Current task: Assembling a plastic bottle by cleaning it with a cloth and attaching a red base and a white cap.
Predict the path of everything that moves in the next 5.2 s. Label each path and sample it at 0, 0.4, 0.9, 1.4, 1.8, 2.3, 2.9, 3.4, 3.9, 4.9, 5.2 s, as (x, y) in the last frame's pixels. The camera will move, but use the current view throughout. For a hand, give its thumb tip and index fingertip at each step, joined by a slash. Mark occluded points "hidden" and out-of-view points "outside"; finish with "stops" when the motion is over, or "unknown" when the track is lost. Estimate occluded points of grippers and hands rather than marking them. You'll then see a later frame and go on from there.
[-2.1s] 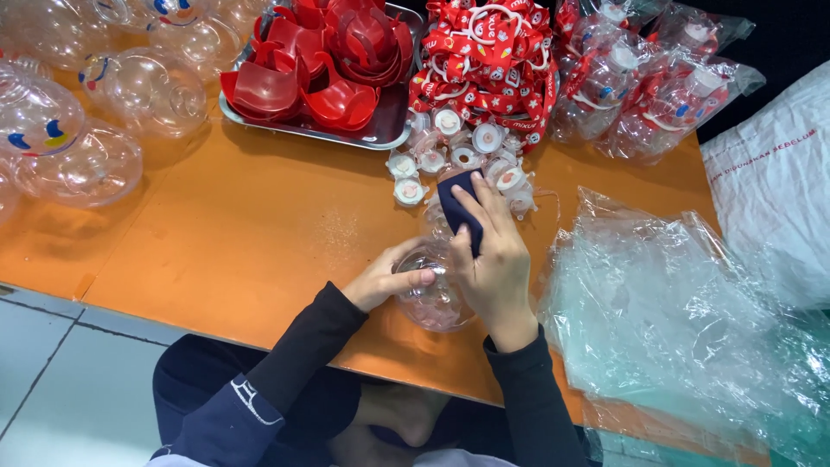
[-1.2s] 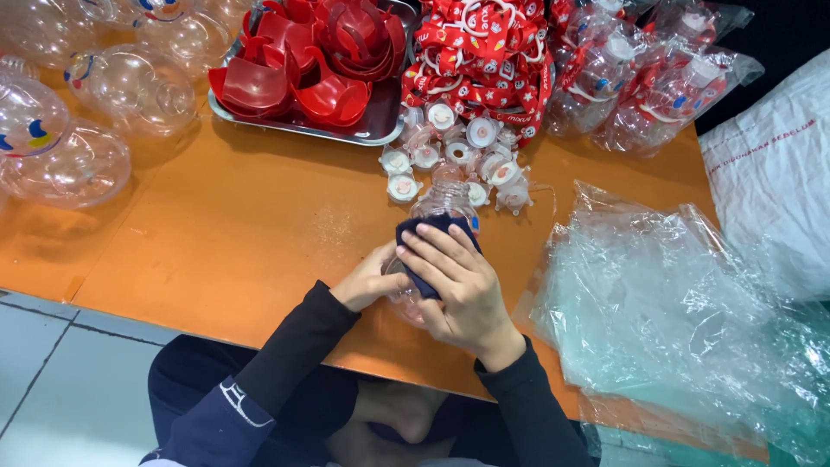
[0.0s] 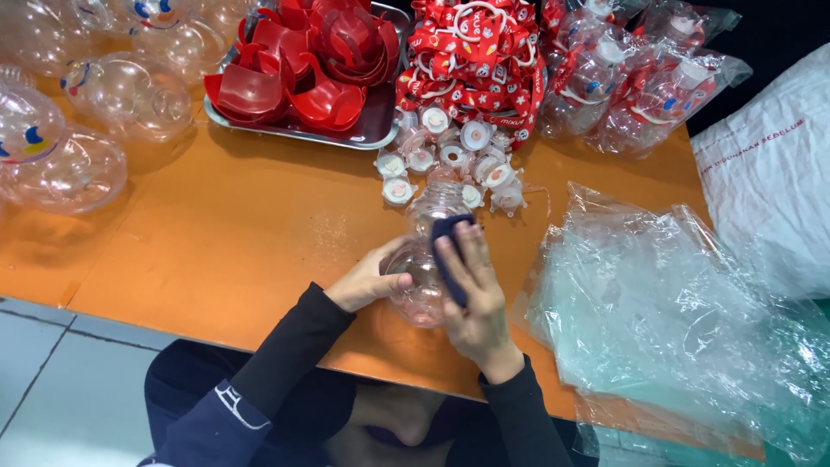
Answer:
clear snowman-shaped plastic bottle: (428, 258) (432, 266) (425, 264) (434, 267) (436, 265) (412, 247) (413, 260) (416, 261) (416, 261) (414, 258) (408, 240)
dark navy cloth: (450, 254) (480, 234) (456, 236) (490, 256) (484, 252) (427, 278) (440, 242) (454, 228) (419, 257) (460, 266) (419, 291)
left hand: (423, 283)/(436, 238) (422, 285)/(436, 247) (409, 265)/(421, 245) (407, 264)/(421, 235) (411, 263)/(420, 232) (414, 263)/(409, 224) (427, 282)/(415, 245) (423, 275)/(415, 253) (420, 267)/(416, 250) (418, 263)/(418, 245) (409, 237)/(417, 234)
right hand: (441, 291)/(436, 240) (492, 239)/(475, 242) (456, 270)/(443, 222) (494, 249)/(469, 251) (478, 276)/(487, 232) (421, 311)/(409, 271) (437, 276)/(429, 222) (462, 231)/(440, 209) (414, 291)/(399, 243) (461, 288)/(452, 249) (409, 322)/(395, 289)

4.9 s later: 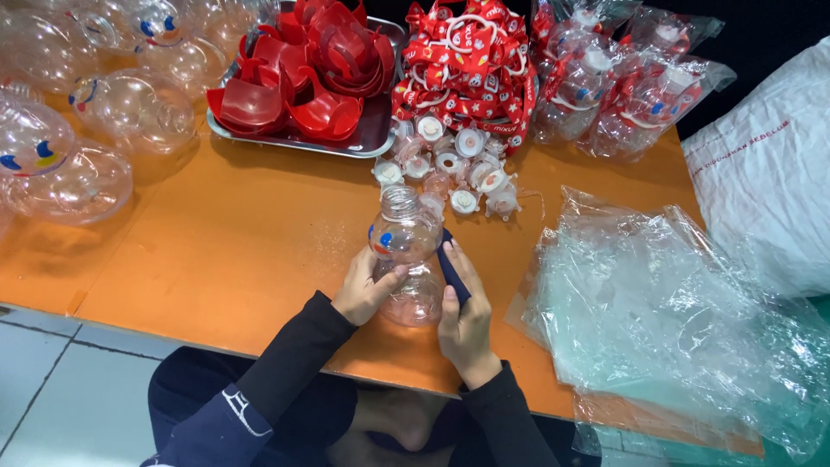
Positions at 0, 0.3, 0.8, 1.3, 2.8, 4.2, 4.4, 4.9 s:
clear snowman-shaped plastic bottle: (407, 259) (400, 241) (388, 229) (393, 241) (422, 245) (395, 233) (400, 237) (408, 251)
dark navy cloth: (451, 266) (413, 292) (425, 269) (456, 262) (479, 267) (434, 274) (436, 272) (450, 265)
left hand: (411, 264)/(411, 247) (401, 238)/(409, 236) (364, 224)/(389, 209) (359, 223)/(399, 218) (404, 255)/(406, 230) (375, 229)/(400, 217) (383, 238)/(408, 226) (393, 257)/(405, 235)
right hand: (453, 287)/(443, 250) (403, 322)/(388, 290) (411, 295)/(406, 266) (446, 289)/(456, 243) (427, 297)/(477, 242) (431, 306)/(427, 264) (440, 301)/(427, 262) (461, 285)/(443, 248)

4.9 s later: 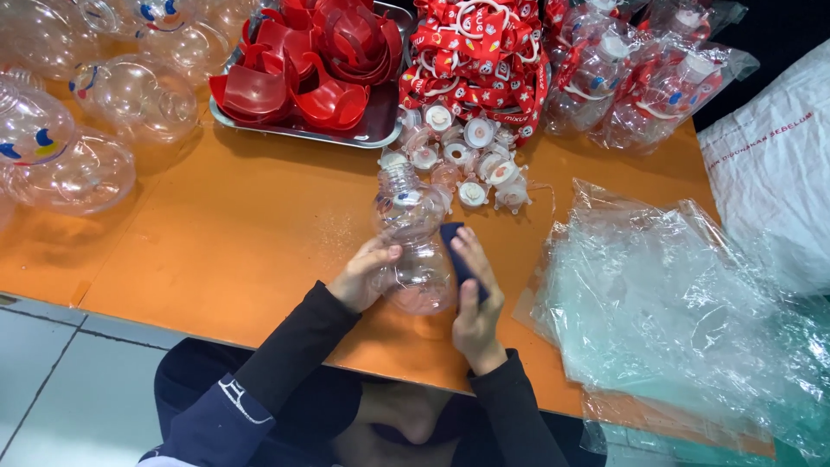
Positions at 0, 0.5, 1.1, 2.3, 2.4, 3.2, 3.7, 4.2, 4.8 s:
clear snowman-shaped plastic bottle: (415, 244) (418, 243) (417, 238) (428, 227) (428, 229) (422, 236) (419, 231) (432, 244) (425, 253)
dark navy cloth: (459, 259) (468, 244) (399, 285) (490, 239) (485, 239) (472, 256) (440, 249) (417, 242) (429, 196)
left hand: (400, 250)/(413, 228) (404, 248)/(413, 231) (386, 232)/(421, 226) (401, 230)/(416, 214) (400, 228)/(419, 216) (391, 225)/(416, 217) (403, 239)/(411, 215) (410, 261)/(422, 228) (420, 261)/(426, 232)
right hand: (470, 280)/(452, 241) (475, 246)/(452, 223) (380, 300)/(382, 266) (497, 240)/(480, 221) (492, 240)/(473, 229) (480, 266)/(472, 229) (431, 270)/(432, 228) (394, 267)/(384, 235) (421, 211)/(417, 176)

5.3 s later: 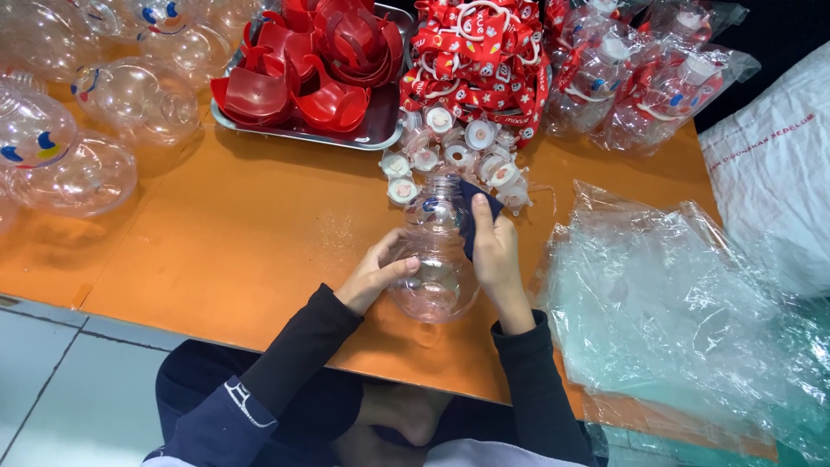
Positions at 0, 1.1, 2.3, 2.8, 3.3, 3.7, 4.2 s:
clear snowman-shaped plastic bottle: (434, 254) (439, 259) (443, 263) (430, 246) (445, 268) (437, 265) (437, 245)
dark navy cloth: (476, 215) (449, 279) (484, 258) (455, 257) (482, 215) (479, 245) (476, 247)
left hand: (421, 264)/(429, 236) (429, 284)/(430, 237) (421, 272)/(444, 242) (407, 248)/(424, 222) (422, 269)/(447, 243) (403, 260)/(420, 218) (403, 257)/(414, 216)
right hand: (477, 204)/(457, 229) (449, 296)/(425, 270) (494, 265)/(485, 232) (449, 264)/(465, 218) (488, 179)/(466, 177) (496, 230)/(453, 253) (433, 250)/(493, 204)

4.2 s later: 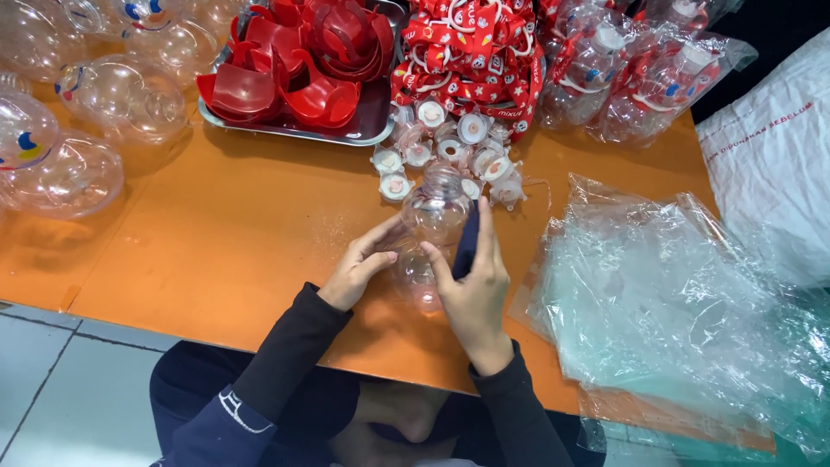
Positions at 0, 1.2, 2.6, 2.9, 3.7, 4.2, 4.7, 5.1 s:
clear snowman-shaped plastic bottle: (429, 240) (405, 254) (404, 242) (395, 239) (386, 228) (408, 236) (411, 241) (414, 224)
dark navy cloth: (467, 241) (421, 265) (400, 320) (433, 262) (431, 278) (468, 254) (467, 242) (479, 243)
left hand: (395, 253)/(406, 211) (396, 251)/(415, 229) (382, 243)/(403, 222) (370, 227)/(397, 220) (348, 218)/(399, 208) (374, 230)/(409, 219) (410, 267)/(398, 220) (395, 240)/(386, 197)
right hand: (424, 244)/(483, 197) (405, 287)/(413, 233) (394, 336)/(378, 302) (423, 293)/(418, 252) (415, 305)/(424, 260) (458, 266)/(463, 230) (470, 232)/(453, 232) (453, 249)/(474, 213)

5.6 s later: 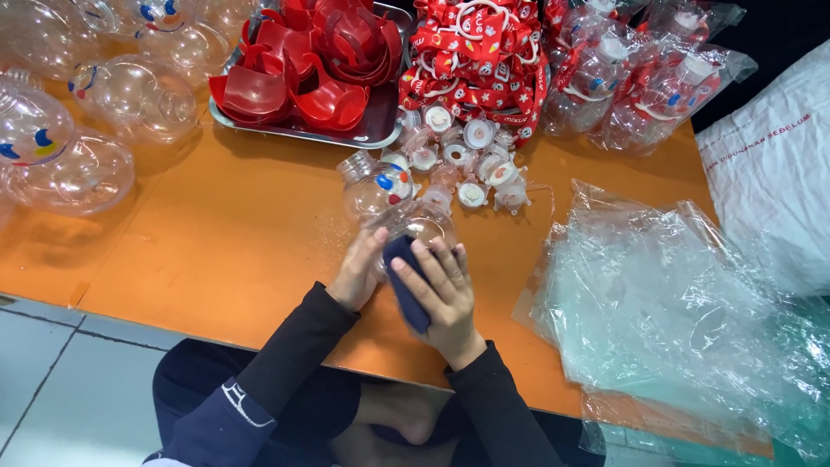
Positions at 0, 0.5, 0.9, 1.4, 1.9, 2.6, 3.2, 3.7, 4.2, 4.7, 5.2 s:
clear snowman-shaped plastic bottle: (399, 222) (409, 239) (416, 253) (441, 239) (436, 222) (438, 222) (438, 222) (438, 222) (438, 222) (438, 222) (346, 180)
dark navy cloth: (409, 282) (418, 275) (464, 260) (507, 236) (515, 238) (514, 239) (514, 242) (513, 246) (528, 236) stops
curved red plastic base: (332, 101) (332, 101) (332, 101) (332, 101) (332, 101) (335, 99) (374, 105) (495, 140) (526, 176) (507, 200) (500, 222)
left hand: (388, 226)/(401, 203) (400, 249)/(401, 210) (401, 260)/(411, 219) (427, 260)/(421, 206) (412, 235)/(427, 187) (344, 121)/(335, 105) (337, 117)/(345, 104) (468, 190)/(486, 187) (496, 222)/(504, 230) (466, 252)/(414, 152) (373, 206)/(326, 119)
right hand: (396, 287)/(394, 262) (406, 287)/(411, 249) (463, 272)/(450, 239) (533, 221)/(509, 208) (546, 227)/(524, 213) (544, 228)/(523, 216) (540, 229)/(515, 219) (533, 233)/(508, 240) (517, 223)/(515, 215) (516, 229)/(525, 222) (522, 235)/(526, 233)

